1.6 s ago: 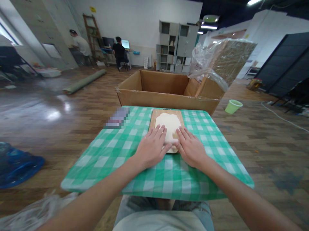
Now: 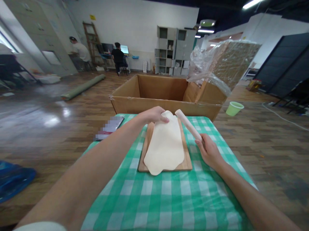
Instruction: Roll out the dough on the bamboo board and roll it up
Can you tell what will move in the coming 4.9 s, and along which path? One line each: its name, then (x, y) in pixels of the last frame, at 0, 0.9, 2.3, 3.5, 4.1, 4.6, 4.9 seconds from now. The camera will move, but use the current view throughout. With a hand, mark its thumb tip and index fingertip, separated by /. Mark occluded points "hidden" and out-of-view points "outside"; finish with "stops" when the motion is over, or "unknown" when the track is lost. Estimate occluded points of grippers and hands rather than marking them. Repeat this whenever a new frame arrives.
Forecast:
pale wooden rolling pin: (190, 127) (198, 124) (166, 127) (165, 127) (165, 122) (166, 120) (165, 118)
flat sheet of pale dough: (165, 145) (166, 142) (167, 155) (167, 156) (167, 152) stops
left hand: (169, 122)/(167, 121) (156, 156)/(161, 159) (159, 116)/(158, 118) (161, 119)/(162, 117) (162, 110)/(160, 111) (161, 115)/(160, 118) (159, 115)/(159, 117)
right hand: (197, 141)/(196, 140) (201, 138)/(200, 137) (172, 123)/(171, 122) (169, 124)/(168, 123) (166, 114)/(168, 115) (168, 103)/(172, 110) (169, 111)/(174, 118)

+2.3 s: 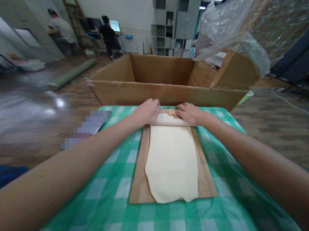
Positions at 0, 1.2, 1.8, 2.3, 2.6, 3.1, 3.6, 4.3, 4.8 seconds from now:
pale wooden rolling pin: (170, 122) (169, 122) (168, 116) (170, 113) (168, 110) (169, 112) (173, 119) stops
left hand: (160, 108)/(158, 111) (164, 112)/(165, 109) (165, 98)/(162, 101) (163, 106)/(161, 109) (160, 106)/(159, 109) (163, 107)/(161, 111) (167, 116)/(163, 108) (165, 113)/(162, 118) (166, 112)/(163, 111)
right hand: (178, 117)/(176, 115) (174, 118)/(172, 116) (170, 105)/(172, 106) (173, 89)/(178, 98) (174, 101)/(181, 109) (177, 108)/(177, 109) (179, 126)/(179, 112) (178, 133)/(181, 115) (177, 126)/(177, 116)

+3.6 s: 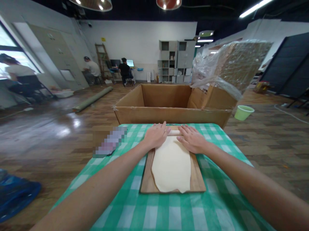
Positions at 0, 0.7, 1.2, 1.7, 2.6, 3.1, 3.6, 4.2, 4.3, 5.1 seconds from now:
pale wooden rolling pin: (174, 133) (172, 134) (172, 133) (170, 128) (186, 119) (184, 118) (181, 119) (164, 133) (166, 132) (172, 119)
left hand: (168, 131)/(166, 125) (167, 129)/(165, 133) (168, 128)/(166, 127) (167, 121)/(163, 122) (171, 136)/(168, 132) (169, 129)/(168, 129) (170, 141)/(171, 139) (162, 146)/(166, 143) (161, 142)/(164, 140) (165, 135)/(163, 128)

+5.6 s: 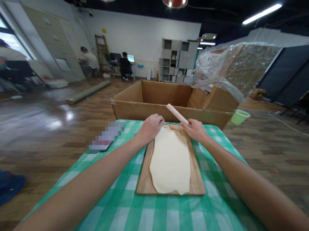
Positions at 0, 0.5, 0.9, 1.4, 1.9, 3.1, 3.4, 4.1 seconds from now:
pale wooden rolling pin: (179, 116) (175, 118) (172, 130) (171, 126) (172, 130) (175, 121) (169, 146) (177, 154)
left hand: (165, 124)/(164, 126) (164, 127)/(163, 122) (168, 127)/(168, 123) (169, 123)/(167, 125) (170, 133)/(168, 124) (149, 125)/(148, 120) (157, 130)/(161, 130) unknown
right hand: (181, 123)/(186, 128) (180, 125)/(185, 131) (175, 130)/(181, 133) (175, 122)/(179, 127) (177, 133)/(177, 128) (183, 125)/(189, 132) (178, 147)/(185, 148) (183, 170)/(196, 170)

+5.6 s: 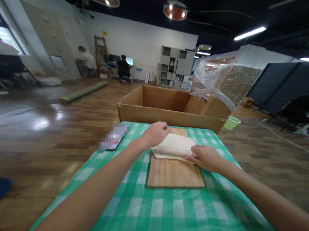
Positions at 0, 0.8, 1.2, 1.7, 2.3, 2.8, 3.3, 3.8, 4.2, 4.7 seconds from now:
pale wooden rolling pin: (176, 151) (181, 161) (181, 157) (179, 147) (180, 160) (183, 174) (189, 154) (193, 136) (191, 112) (155, 123)
flat sheet of pale dough: (175, 146) (177, 146) (177, 147) (178, 147) (177, 147) (180, 149) (178, 147) (179, 137) (185, 155) (174, 155)
left hand: (168, 129)/(166, 133) (181, 160)/(179, 150) (181, 148)/(176, 148) (175, 131)/(172, 133) (178, 155)/(176, 144) (178, 186)/(179, 165) (167, 158)/(168, 153) (174, 131)/(172, 132) (170, 131)/(160, 140) (167, 157)/(158, 171)
right hand: (187, 156)/(195, 157) (185, 159)/(184, 150) (185, 148)/(184, 143) (184, 138)/(183, 135) (185, 156)/(185, 145) (190, 192)/(188, 166) (199, 168)/(196, 165) (201, 143)/(199, 145) (194, 134)/(198, 135) (165, 131)/(169, 128)

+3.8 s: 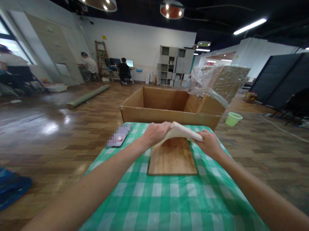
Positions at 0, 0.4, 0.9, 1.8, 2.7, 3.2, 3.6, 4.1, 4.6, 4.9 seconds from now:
pale wooden rolling pin: (188, 132) (184, 112) (154, 122) (171, 139) (170, 135) (171, 136) (169, 131) (171, 128) (169, 129) (169, 132)
flat sheet of pale dough: (174, 133) (179, 148) (171, 150) (170, 156) (170, 155) (171, 157) (171, 162) (170, 162) (170, 159) (170, 156)
left hand: (169, 128)/(169, 130) (166, 128)/(158, 137) (164, 151)/(157, 163) (168, 140)/(166, 132) (167, 132)/(165, 128) (168, 133)/(165, 127) (168, 125)/(167, 125) unknown
right hand: (194, 138)/(193, 140) (186, 130)/(191, 131) (163, 129)/(167, 126) (175, 139)/(174, 134) unknown

